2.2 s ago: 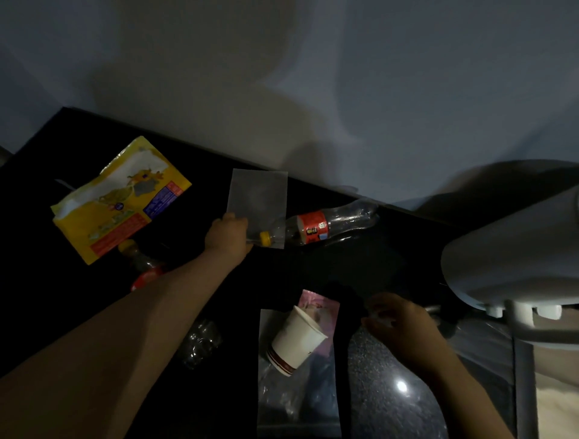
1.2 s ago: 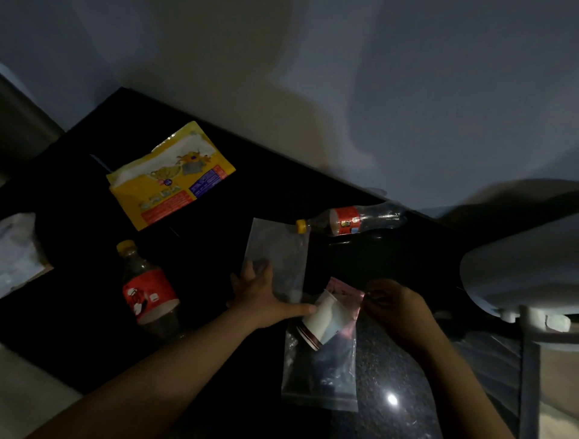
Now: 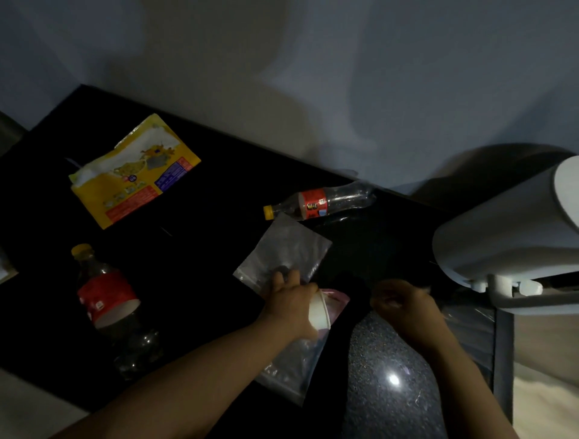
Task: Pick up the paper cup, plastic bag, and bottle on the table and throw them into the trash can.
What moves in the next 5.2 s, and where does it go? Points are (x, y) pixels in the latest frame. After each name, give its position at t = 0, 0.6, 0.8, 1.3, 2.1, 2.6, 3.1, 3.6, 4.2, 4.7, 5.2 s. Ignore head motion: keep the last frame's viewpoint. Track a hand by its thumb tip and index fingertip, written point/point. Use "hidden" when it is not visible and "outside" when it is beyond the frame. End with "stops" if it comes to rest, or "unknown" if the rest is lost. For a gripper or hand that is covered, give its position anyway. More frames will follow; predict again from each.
white paper cup: (315, 310) (262, 283) (240, 282) (215, 289) (144, 276) (51, 304) (180, 388) hidden hidden hidden hidden
small clear plastic bag: (283, 255) (230, 259) (206, 258) (177, 265) (109, 231) (22, 248) (180, 307) hidden hidden hidden hidden
clear zip bag with pink end: (299, 353) (257, 327) (241, 323) (232, 319) (169, 315) (80, 354) outside hidden hidden hidden hidden
empty cola bottle with black lettering on red label: (320, 202) (320, 202) (319, 204) (321, 242) (299, 291) (248, 339) outside hidden hidden hidden hidden
left hand: (319, 336)/(311, 292) (275, 302)/(259, 277) (257, 297)/(237, 275) (230, 297)/(209, 270) (169, 282)/(151, 247) (97, 305)/(57, 282) (217, 416)/(204, 364) unknown
right hand: (373, 303)/(376, 286) (344, 249)/(348, 216) (318, 223)/(321, 174) (308, 260)/(314, 223) (267, 286)/(299, 259) (196, 329)/(242, 302) outside unknown

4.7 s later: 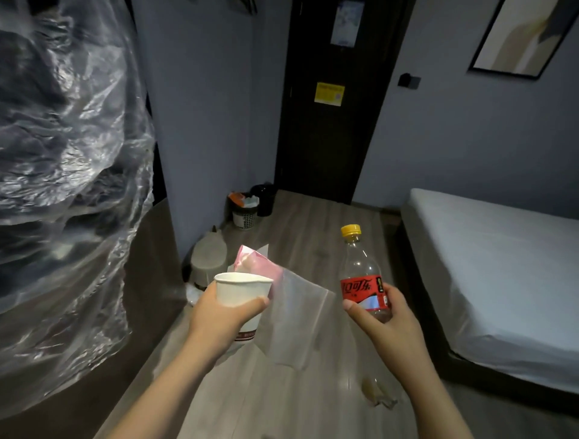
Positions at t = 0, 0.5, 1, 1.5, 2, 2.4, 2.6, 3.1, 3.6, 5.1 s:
white paper cup: (242, 302) (290, 214) (286, 178) (263, 148) (268, 136) (267, 132) (262, 131) (253, 130) (254, 136) (245, 192)
small clear plastic bag: (233, 270) hidden hidden hidden hidden hidden hidden hidden hidden (241, 190)
clear zip bag with pink end: (285, 308) (320, 214) (309, 175) (278, 144) (280, 133) (279, 129) (273, 127) (262, 125) (263, 129) (251, 184)
empty cola bottle with black lettering on red label: (368, 316) (365, 224) (342, 181) (310, 154) (307, 140) (302, 134) (296, 132) (284, 130) (281, 134) (270, 181)
left hand: (266, 300)/(257, 285) (305, 211)/(297, 207) (297, 175)/(288, 175) (272, 144)/(264, 148) (275, 134)/(268, 136) (273, 131)/(267, 130) (268, 130)/(261, 129) (258, 130)/(252, 129) (259, 136)/(254, 136) (249, 191)/(241, 192)
right hand: (346, 302)/(368, 281) (353, 214)/(364, 208) (333, 175)/(341, 171) (303, 151)/(309, 147) (301, 135)/(308, 134) (297, 131)/(302, 129) (291, 129)/(296, 127) (279, 125)/(285, 127) (276, 131)/(279, 132) (265, 180)/(268, 181)

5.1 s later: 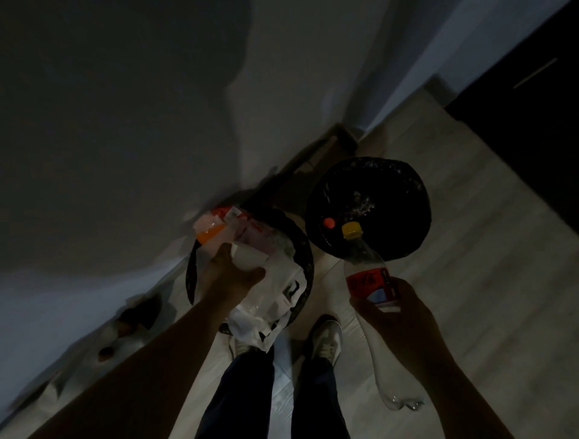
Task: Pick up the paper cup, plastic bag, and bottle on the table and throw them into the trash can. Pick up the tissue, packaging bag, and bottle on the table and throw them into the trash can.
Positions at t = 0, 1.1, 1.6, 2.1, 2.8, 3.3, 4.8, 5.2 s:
clear zip bag with pink end: (267, 276) (274, 259) (278, 252) (278, 252) (278, 252) (278, 252) hidden hidden
empty cola bottle with black lettering on red label: (378, 312) (362, 294) (378, 280) (380, 255) (378, 234) (378, 226) hidden hidden
left hand: (266, 268)/(237, 246) (281, 286)/(282, 252) (270, 285)/(271, 266) (273, 272)/(274, 256) (285, 260)/(287, 242) (283, 258)/(284, 244) unknown
right hand: (352, 302)/(376, 278) (341, 286)/(364, 266) (361, 267)/(392, 255) (361, 247)/(383, 238) (383, 225)/(405, 222) (379, 242)/(385, 229) unknown

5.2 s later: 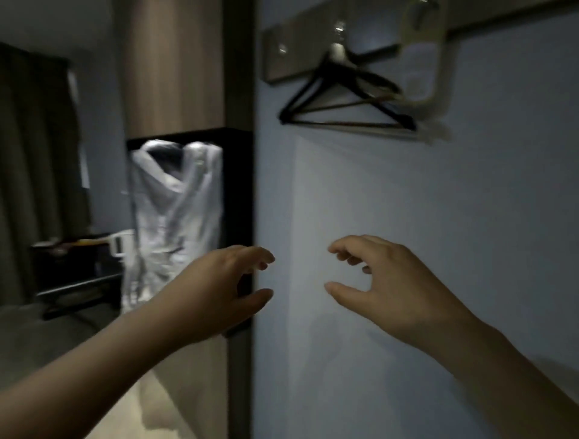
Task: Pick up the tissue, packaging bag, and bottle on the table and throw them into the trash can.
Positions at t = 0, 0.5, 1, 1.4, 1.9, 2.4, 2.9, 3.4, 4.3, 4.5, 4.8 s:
left hand: (274, 294)/(277, 259) outside outside outside outside outside outside outside outside outside outside
right hand: (325, 281)/(322, 246) outside outside outside outside outside outside outside outside outside outside/(2, 204)

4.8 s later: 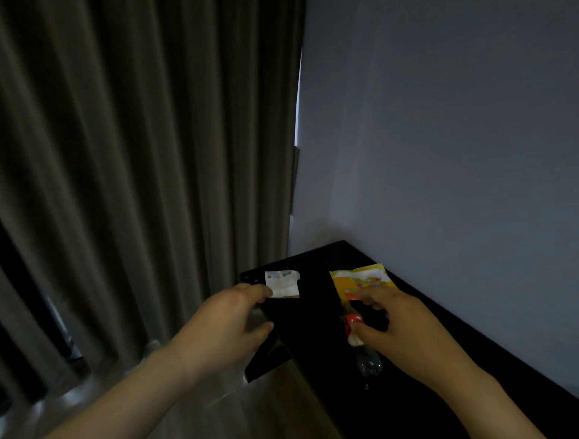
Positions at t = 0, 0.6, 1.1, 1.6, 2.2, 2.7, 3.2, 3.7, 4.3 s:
empty cola bottle with pictures on red label: (358, 337) (358, 337) (358, 337) (358, 337) (358, 337) (358, 337) (360, 336) (363, 359) (379, 354)
white tissue packet: (282, 283) (282, 283) (282, 283) (282, 283) (283, 283) (284, 295) (292, 289) (319, 274) (358, 275)
left hand: (275, 323)/(278, 287) (255, 260)/(261, 243) (280, 231)/(282, 222) (289, 246)/(294, 243) (283, 270)/(288, 266) (289, 279)/(289, 271) (296, 275)/(293, 271) (319, 259)/(319, 261) (348, 264)/(347, 266)
right hand: (349, 324)/(348, 291) (304, 264)/(308, 252) (322, 242)/(329, 234) (323, 252)/(331, 248) (312, 268)/(320, 265) (317, 278)/(324, 275) (332, 289)/(341, 288) (340, 313)/(363, 314) (375, 311)/(396, 315)

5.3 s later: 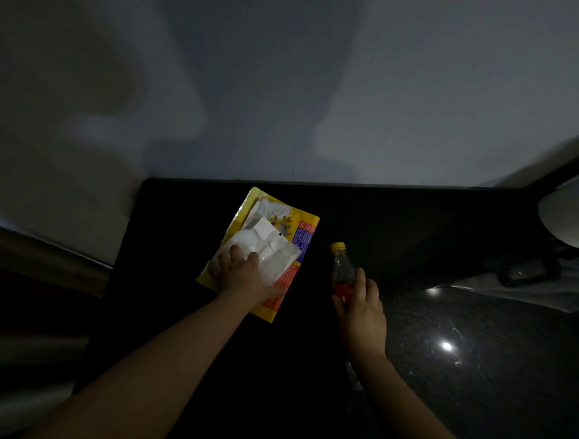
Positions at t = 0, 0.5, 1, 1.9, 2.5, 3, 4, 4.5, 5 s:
empty cola bottle with pictures on red label: (348, 310) (348, 310) (350, 310) (350, 309) (349, 307) (353, 314) (449, 421) hidden hidden
white tissue packet: (262, 252) (266, 250) (269, 246) (265, 250) (262, 245) (250, 248) (224, 244) hidden hidden
yellow packaging bag: (265, 246) (265, 246) (262, 244) (259, 249) (259, 247) (252, 256) (287, 223) hidden hidden
left hand: (285, 290)/(253, 253) (299, 293)/(263, 253) (282, 277)/(263, 238) (291, 288)/(250, 229) (269, 273)/(250, 234) (257, 274)/(241, 244) (256, 298)/(259, 205) unknown
right hand: (333, 295)/(361, 267) (333, 294)/(362, 267) (335, 295)/(363, 268) (335, 294)/(363, 267) (334, 294)/(361, 266) (330, 302)/(362, 266) outside unknown

